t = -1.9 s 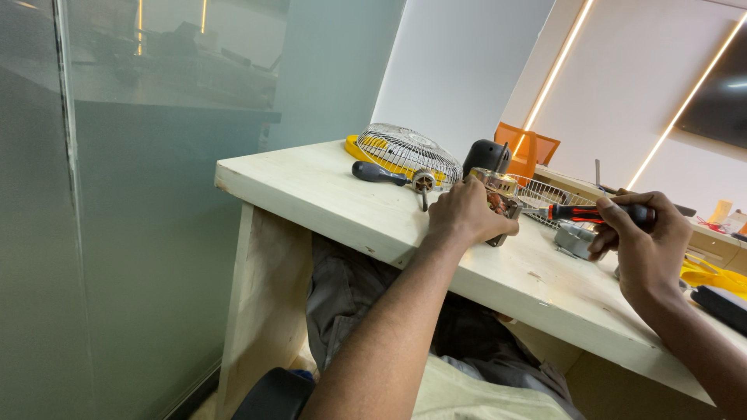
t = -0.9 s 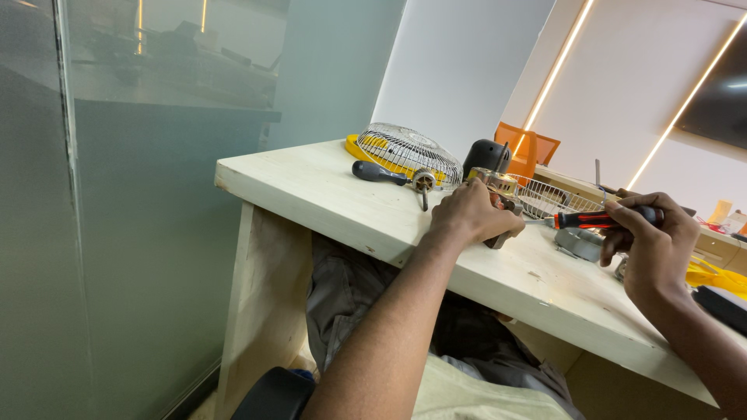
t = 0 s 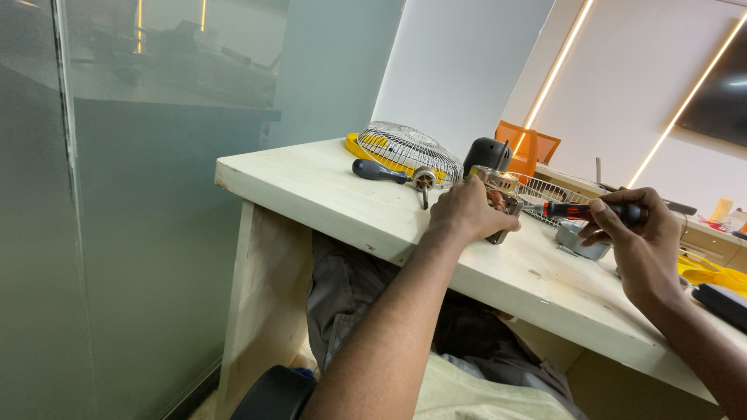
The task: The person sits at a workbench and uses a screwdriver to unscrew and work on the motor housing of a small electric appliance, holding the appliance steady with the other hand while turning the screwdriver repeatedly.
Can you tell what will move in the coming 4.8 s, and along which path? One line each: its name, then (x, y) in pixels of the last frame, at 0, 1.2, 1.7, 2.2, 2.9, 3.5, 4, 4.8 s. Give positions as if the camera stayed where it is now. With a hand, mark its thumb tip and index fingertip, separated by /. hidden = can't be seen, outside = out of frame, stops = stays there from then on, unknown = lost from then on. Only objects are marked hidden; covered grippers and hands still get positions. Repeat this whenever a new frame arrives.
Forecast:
red and black screwdriver: (579, 211) (576, 213) (572, 214) (571, 214) (572, 211) (572, 212) (570, 216) (561, 217)
left hand: (515, 231)/(488, 209) (509, 234)/(473, 185) (509, 232)/(469, 184) (506, 233)/(470, 185) (507, 236)/(470, 183) (506, 236)/(468, 181) (506, 237)/(464, 177) (501, 236)/(462, 184)
right hand: (600, 205)/(605, 203) (594, 210)/(613, 201) (592, 207)/(611, 201) (592, 206)/(600, 207) (590, 210)/(606, 200) (589, 209)/(600, 207) (588, 208)/(595, 213) (580, 209)/(586, 216)

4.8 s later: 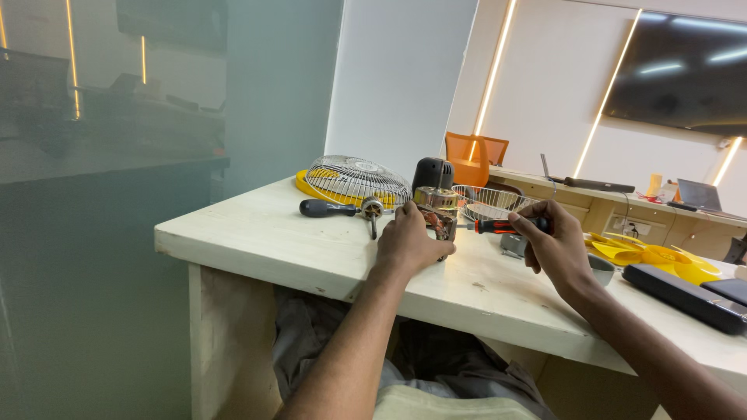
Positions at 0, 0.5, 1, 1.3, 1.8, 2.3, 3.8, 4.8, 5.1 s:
right hand: (513, 217)/(521, 222) (518, 221)/(528, 211) (520, 224)/(528, 215) (517, 226)/(526, 221) (515, 226)/(525, 220) (516, 230)/(525, 223) (520, 220)/(525, 218) (533, 206)/(531, 216) (522, 218)/(531, 211)

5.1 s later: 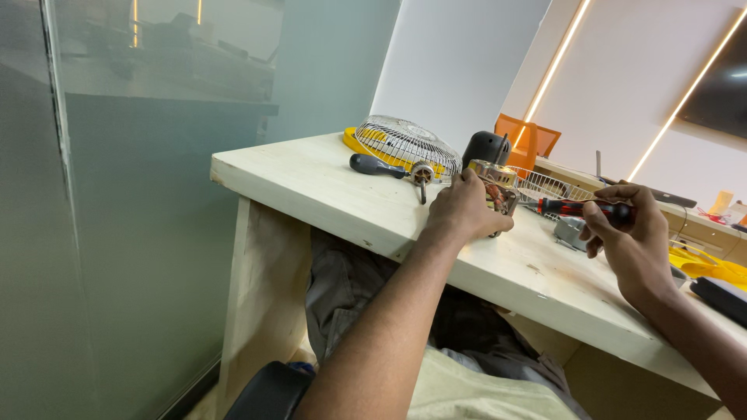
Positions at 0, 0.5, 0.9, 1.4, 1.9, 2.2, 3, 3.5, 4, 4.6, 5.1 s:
right hand: (590, 206)/(601, 200) (582, 210)/(597, 203) (587, 206)/(594, 207) (578, 210)/(590, 205) (583, 210)/(592, 202) (581, 212)/(592, 205) (588, 204)/(596, 196) (585, 208)/(594, 199) (585, 210)/(593, 200) (584, 210)/(592, 198) (587, 206)/(589, 218)

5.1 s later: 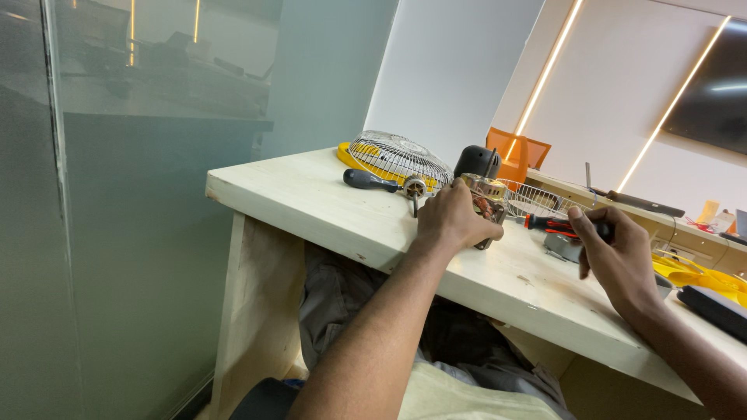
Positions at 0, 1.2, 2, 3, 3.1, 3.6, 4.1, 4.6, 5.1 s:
red and black screwdriver: (556, 225) (546, 237) (549, 234) (547, 237) (547, 242) (543, 242) (544, 245) (545, 238) (542, 247)
left hand: (493, 237)/(462, 198) (491, 233)/(465, 186) (497, 236)/(463, 179) (500, 235)/(466, 192) (501, 234)/(465, 187) (500, 230)/(460, 193) (499, 234)/(465, 199) stops
right hand: (575, 218)/(577, 229) (546, 245)/(554, 246) (540, 245)/(543, 235) (540, 248)/(544, 239) (540, 246)/(542, 240) (539, 255)/(556, 240) (534, 251)/(539, 241) (540, 251)/(547, 237) (528, 257)/(540, 243)

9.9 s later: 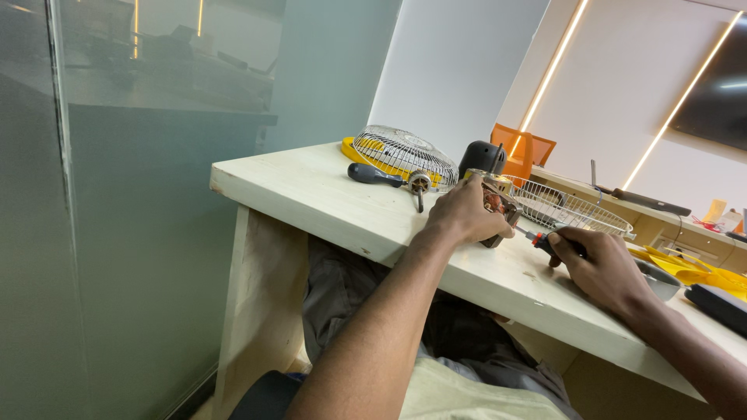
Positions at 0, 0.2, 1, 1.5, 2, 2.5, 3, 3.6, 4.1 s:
red and black screwdriver: (553, 245) (551, 245) (553, 246) (555, 229) (550, 246) (553, 233) (550, 245) (549, 245) (554, 235)
right hand: (555, 238)/(549, 246) (543, 259)/(555, 239) (538, 261)/(551, 248) (553, 243)/(552, 220) (536, 265)/(544, 241) (550, 246)/(549, 234) (541, 257)/(553, 238) (547, 244)/(549, 241) (546, 247)/(546, 232)

